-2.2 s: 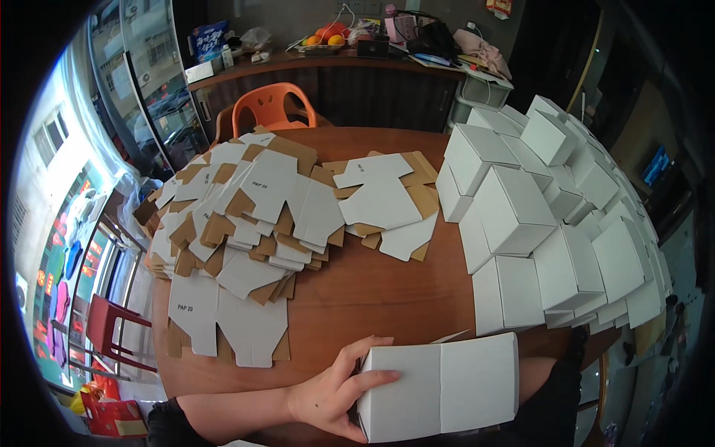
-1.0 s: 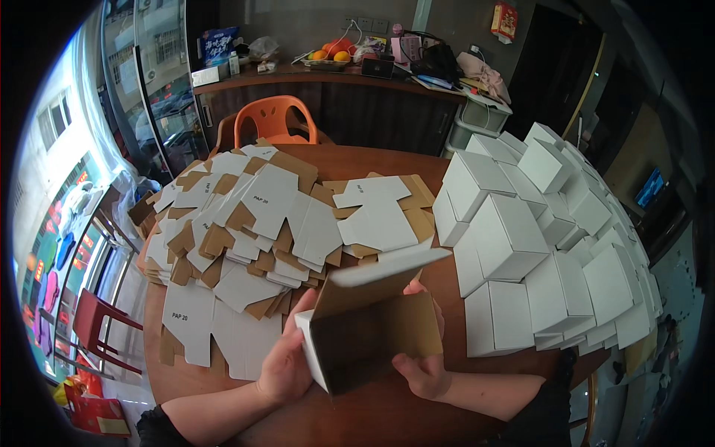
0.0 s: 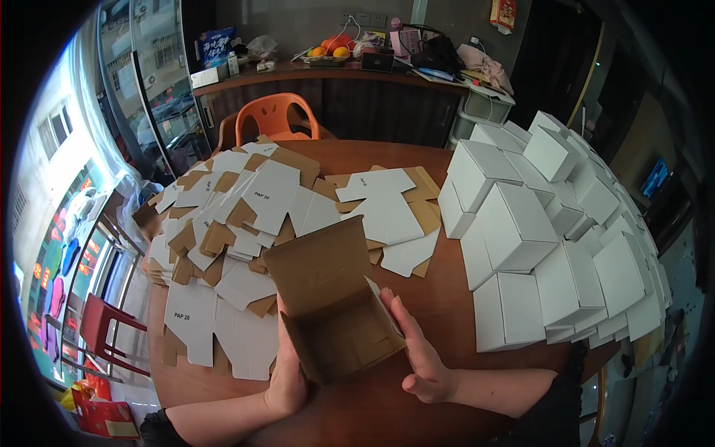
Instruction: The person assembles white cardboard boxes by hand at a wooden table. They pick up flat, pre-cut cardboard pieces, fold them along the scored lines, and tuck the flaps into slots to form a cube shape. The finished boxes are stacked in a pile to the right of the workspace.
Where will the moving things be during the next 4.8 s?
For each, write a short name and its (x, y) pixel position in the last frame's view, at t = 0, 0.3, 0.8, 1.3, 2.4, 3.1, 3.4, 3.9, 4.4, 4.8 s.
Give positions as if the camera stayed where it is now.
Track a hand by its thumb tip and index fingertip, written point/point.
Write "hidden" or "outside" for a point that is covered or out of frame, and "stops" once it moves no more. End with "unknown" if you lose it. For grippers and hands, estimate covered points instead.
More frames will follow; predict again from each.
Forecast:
white cardboard box: (338, 318) (339, 323) (342, 325) (364, 348) (370, 362) (361, 369) (361, 370) (358, 370) (361, 364) (363, 363)
left hand: (293, 327)/(292, 285) (309, 339)/(290, 290) (317, 340)/(303, 293) (326, 356)/(323, 312) (319, 359)/(337, 341) (336, 375)/(338, 348) (335, 374)/(343, 351) (330, 373)/(342, 353) (353, 423)/(336, 329) (363, 412)/(340, 328)
right hand: (400, 386)/(397, 295) (391, 364)/(371, 321) (387, 355)/(367, 333) (398, 342)/(395, 291) (404, 349)/(386, 329) (407, 372)/(377, 369) (390, 391)/(377, 373) (372, 427)/(371, 368) (371, 405)/(381, 359) (374, 410)/(378, 368)

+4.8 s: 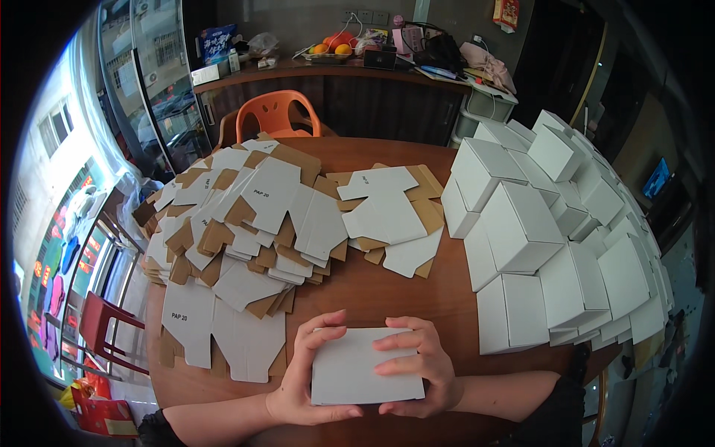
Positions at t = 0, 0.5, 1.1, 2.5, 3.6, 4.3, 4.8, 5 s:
white cardboard box: (364, 367) (364, 367) (367, 367) (362, 363) (471, 301) (551, 308) (539, 296) (539, 293)
left hand: (364, 416)/(341, 330) (358, 415)/(346, 337) (354, 417)/(350, 350) (331, 398)/(350, 347) (284, 361)/(287, 297) (303, 360)/(293, 295) (305, 357)/(295, 293) (307, 355)/(298, 295)
right hand: (376, 413)/(381, 371) (377, 409)/(372, 377) (386, 414)/(374, 388) (388, 392)/(362, 391) (465, 360)/(472, 308) (530, 341)/(575, 261) (555, 331)/(561, 284) (565, 328)/(568, 284)

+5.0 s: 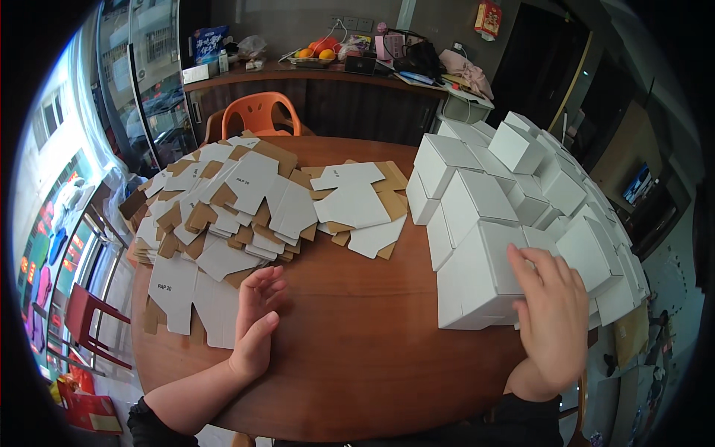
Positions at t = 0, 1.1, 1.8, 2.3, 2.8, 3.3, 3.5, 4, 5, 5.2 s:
white and brown folding cardboard box: (354, 193) (354, 193) (351, 195) (339, 187) (345, 280) (341, 300) (339, 302) (340, 318) (351, 305) (353, 307)
left hand: (274, 317)/(269, 267) (279, 310)/(277, 270) (274, 305)/(275, 268) (255, 293)/(275, 267) (230, 270)/(287, 266) (290, 331)/(293, 269) (305, 324)/(293, 266) (308, 341)/(306, 276) (326, 361)/(287, 278) (327, 367)/(288, 279)
right hand: (517, 299)/(514, 255) (320, 256)/(333, 234) (325, 255)/(340, 230) (323, 247)/(336, 207) (433, 367)/(428, 326) (414, 316)/(399, 294) (410, 311)/(384, 312) (404, 314)/(378, 316) (404, 302)/(414, 264) (396, 312)/(393, 285)

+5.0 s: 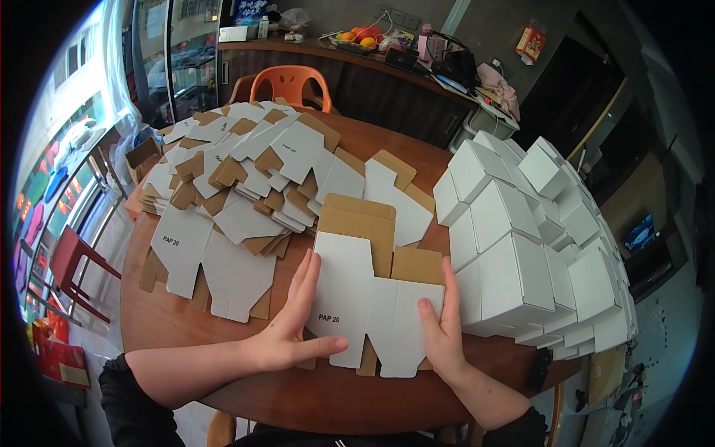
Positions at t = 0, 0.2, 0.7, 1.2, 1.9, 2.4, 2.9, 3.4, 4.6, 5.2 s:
white and brown folding cardboard box: (373, 293) (375, 295) (370, 317) (365, 326) (377, 332) (380, 334) (379, 333) (382, 341) (375, 331) (380, 344)
left hand: (344, 347)/(313, 254) (343, 354)/(316, 254) (334, 370)/(317, 266) (332, 407)/(348, 308) (341, 396)/(337, 293) (346, 397)/(353, 298) (349, 393)/(352, 303) (345, 400)/(351, 310) (346, 358)/(342, 286) (343, 373)/(350, 315)
right hand: (428, 297)/(443, 262) (417, 306)/(417, 279) (462, 331)/(436, 275) (387, 377)/(429, 290) (393, 369)/(426, 287) (401, 375)/(448, 279) (403, 371)/(416, 292) (402, 382)/(413, 313) (405, 350)/(402, 293) (424, 362)/(407, 312)

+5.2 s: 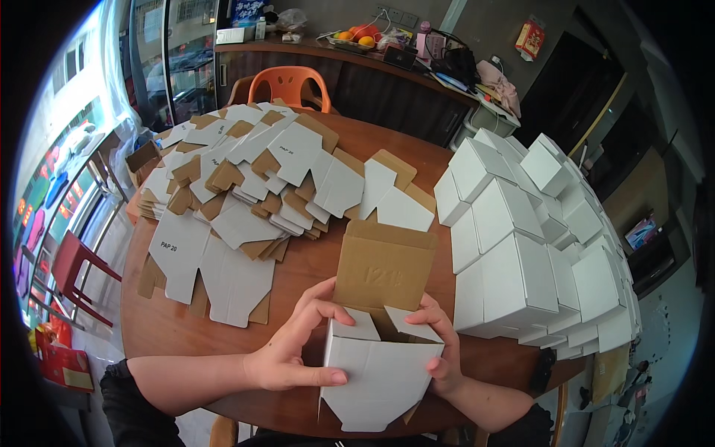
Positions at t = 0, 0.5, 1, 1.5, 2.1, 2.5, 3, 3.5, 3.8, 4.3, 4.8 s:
white and brown folding cardboard box: (380, 349) (375, 357) (371, 378) (369, 379) (370, 381) (370, 381) (370, 380) (362, 380) (361, 379) (363, 379) (368, 383)
left hand: (343, 378)/(349, 320) (342, 351)/(343, 298) (336, 357)/(354, 325) (337, 345)/(355, 325) (338, 356)/(360, 343) (337, 354)/(357, 347) (335, 346)/(353, 331) (336, 342)/(351, 331) (337, 338)/(351, 331) (336, 338)/(351, 330) (341, 343)/(352, 317)
right hand: (425, 366)/(407, 315) (424, 336)/(402, 306) (418, 347)/(397, 327) (414, 348)/(395, 334) (425, 353)/(397, 339) (416, 346)/(394, 343) (411, 348)/(389, 329) (407, 354)/(388, 336) (405, 355)/(390, 343) (406, 353)/(392, 343) (409, 350)/(393, 343)

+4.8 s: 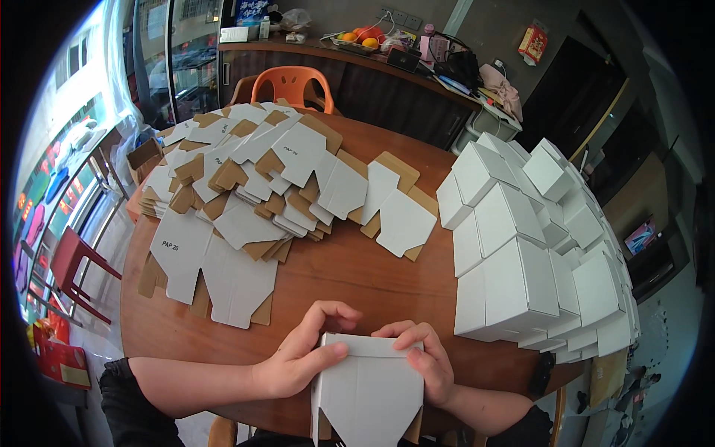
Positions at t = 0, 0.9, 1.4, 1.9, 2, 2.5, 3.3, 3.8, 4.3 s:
white and brown folding cardboard box: (370, 386) (381, 388) (381, 389) (375, 392) (374, 396) (376, 401) (371, 403) (365, 408) (366, 401)
left hand: (344, 345)/(354, 319) (358, 385)/(347, 296) (357, 388)/(364, 320) (350, 374)/(374, 348) (349, 379)/(376, 357) (353, 442)/(375, 364) (346, 431)/(360, 376) (343, 436)/(366, 380) (346, 430)/(377, 403)
right hand: (411, 353)/(395, 346) (424, 355)/(410, 345) (426, 343)/(404, 330) (421, 358)/(408, 351) (420, 363)/(409, 356) (414, 368)/(407, 365) (409, 367)/(399, 364) (418, 392)/(391, 376) (429, 385)/(390, 366)

